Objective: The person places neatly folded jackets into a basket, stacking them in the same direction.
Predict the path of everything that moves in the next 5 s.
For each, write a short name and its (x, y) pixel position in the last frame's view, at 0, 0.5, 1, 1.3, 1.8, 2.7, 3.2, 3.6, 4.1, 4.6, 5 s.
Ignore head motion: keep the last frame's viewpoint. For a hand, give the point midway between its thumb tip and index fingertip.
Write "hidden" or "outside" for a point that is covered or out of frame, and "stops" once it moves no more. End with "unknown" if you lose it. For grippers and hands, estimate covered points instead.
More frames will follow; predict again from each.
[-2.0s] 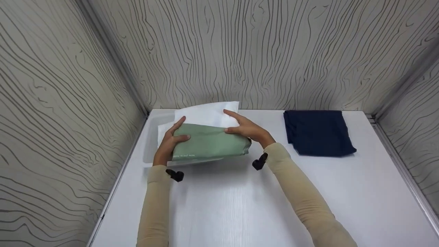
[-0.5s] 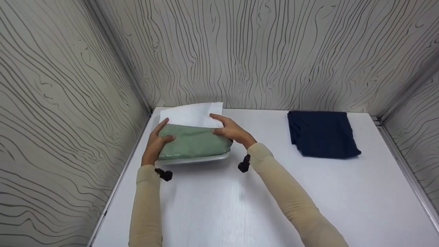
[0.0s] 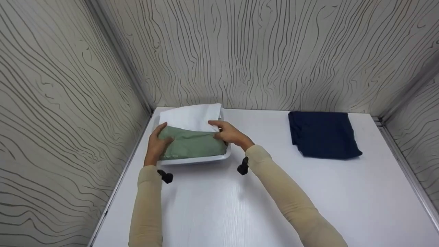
left hand: (174, 136) (175, 142) (194, 147) (195, 150) (195, 148) (233, 140) (253, 138) (264, 137) (276, 135) (283, 137) (280, 138)
right hand: (217, 135) (219, 141) (219, 149) (220, 151) (222, 147) (261, 141) (287, 137) (309, 137) (343, 141) (357, 147) (351, 154)

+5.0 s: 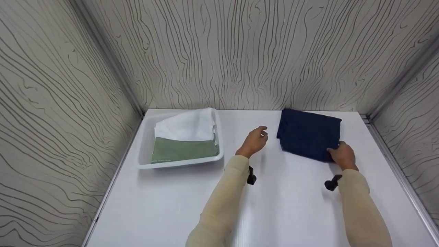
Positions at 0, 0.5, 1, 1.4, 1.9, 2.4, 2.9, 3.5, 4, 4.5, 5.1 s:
folded navy blue jacket: (309, 134) (301, 137) (284, 146) (281, 146) (274, 153) (271, 153) (269, 153) (267, 158) (266, 158) (266, 156) (269, 147)
left hand: (272, 137) (266, 139) (258, 145) (258, 146) (258, 150) (253, 149) (252, 146) (255, 155) (255, 157) (255, 155) (257, 145)
right hand: (341, 152) (332, 154) (315, 158) (311, 151) (301, 155) (296, 154) (295, 148) (287, 156) (286, 157) unknown

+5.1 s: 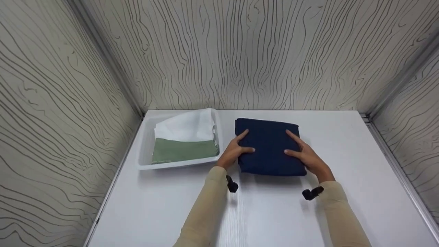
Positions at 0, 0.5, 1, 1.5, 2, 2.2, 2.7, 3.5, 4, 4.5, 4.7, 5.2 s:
folded navy blue jacket: (270, 147) (268, 142) (263, 137) (252, 132) (239, 129) (234, 129) (223, 130) (205, 132) (195, 133) (190, 133) stops
left hand: (257, 145) (254, 140) (249, 135) (239, 130) (225, 128) (220, 128) (209, 130) (192, 132) (182, 134) (176, 134) stops

